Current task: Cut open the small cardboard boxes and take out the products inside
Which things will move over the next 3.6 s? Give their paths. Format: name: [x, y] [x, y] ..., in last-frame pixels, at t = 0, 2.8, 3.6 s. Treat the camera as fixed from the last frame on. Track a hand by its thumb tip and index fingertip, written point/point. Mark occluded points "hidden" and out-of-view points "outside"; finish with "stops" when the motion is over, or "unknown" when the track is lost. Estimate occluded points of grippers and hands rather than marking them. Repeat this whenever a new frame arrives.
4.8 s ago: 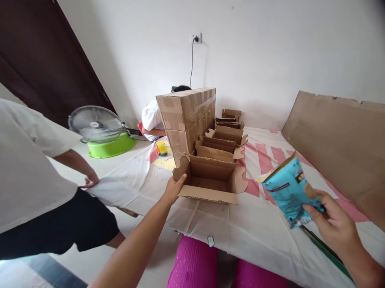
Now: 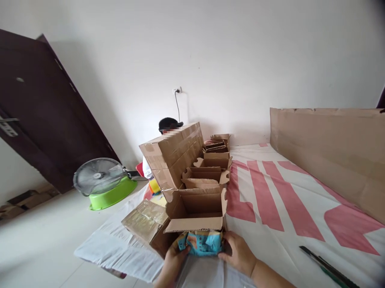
blue snack pouch: [202, 242] [208, 210] [207, 198]
left hand: [191, 243]/[189, 234] [202, 217]/[199, 211] [215, 208]/[209, 194]
right hand: [221, 255]/[219, 240] [230, 242]/[226, 230] unknown

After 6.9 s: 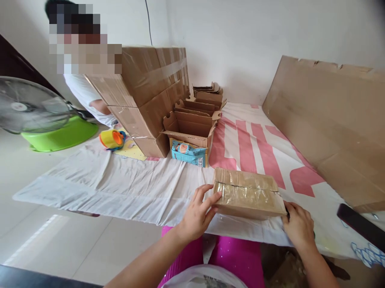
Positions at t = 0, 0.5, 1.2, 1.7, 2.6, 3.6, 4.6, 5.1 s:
heavily taped small cardboard box: [248, 194] [245, 196] [235, 197] [238, 198] [244, 197] [243, 198] [244, 194] [247, 197]
green utility knife: hidden hidden [224, 194] [229, 189] [260, 195] [260, 192] [298, 226] [282, 223]
left hand: [213, 207]/[221, 194] [213, 206]/[221, 194] [214, 207]/[221, 195] [213, 207]/[220, 195] [213, 207]/[221, 197] [213, 207]/[221, 196] [210, 224]/[222, 223] [211, 198]/[211, 184]

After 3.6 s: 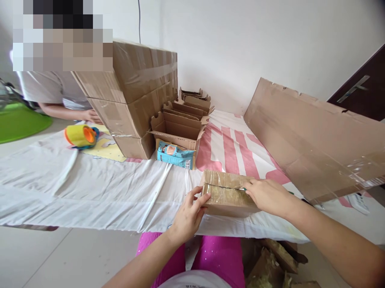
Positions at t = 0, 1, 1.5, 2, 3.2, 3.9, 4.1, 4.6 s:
heavily taped small cardboard box: [230, 194] [230, 192] [232, 195] [230, 197] [232, 194] [232, 194] [232, 194] [237, 202]
green utility knife: [244, 189] [271, 218] [257, 218] [256, 210] stops
small blue-edged white sticker: hidden [196, 191] [196, 191] [198, 189] [205, 239] [314, 235] [315, 233] hidden
left hand: [201, 206]/[209, 195] [199, 222]/[211, 219] [199, 198]/[199, 185] [200, 194]/[201, 190] [204, 237]/[198, 240] [216, 236]/[209, 240] [210, 229]/[203, 229] [220, 229]/[228, 224]
right hand: [249, 190]/[247, 192] [268, 204]/[264, 202] [258, 192]/[257, 190] unknown

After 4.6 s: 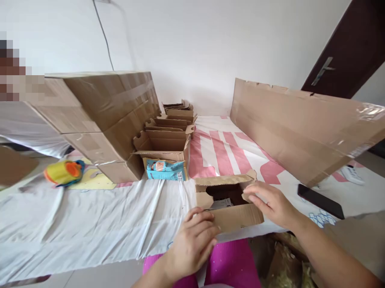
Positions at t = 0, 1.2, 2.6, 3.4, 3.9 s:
heavily taped small cardboard box: [229, 204] [226, 198] [173, 193] stops
green and white product carton: [221, 204] [221, 204] [230, 221] [239, 172] [222, 184]
left hand: [213, 236]/[221, 229] [204, 222]/[194, 200] [210, 233]/[214, 209] [222, 175]/[227, 158] [185, 208]/[183, 210]
right hand: [252, 196]/[245, 193] [228, 195]/[223, 190] [240, 233]/[234, 211] [237, 175]/[235, 163] [224, 189]/[225, 180]

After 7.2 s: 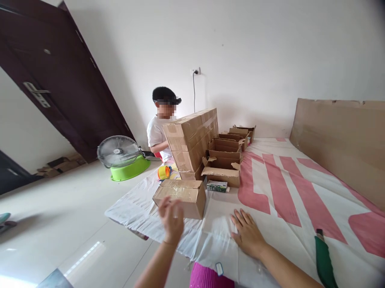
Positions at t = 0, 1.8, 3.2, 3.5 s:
taped small cardboard box: [180, 198] [286, 232] stops
green utility knife: [324, 260] hidden [323, 233] hidden
left hand: [180, 205]/[179, 202] [250, 235]/[257, 225] stops

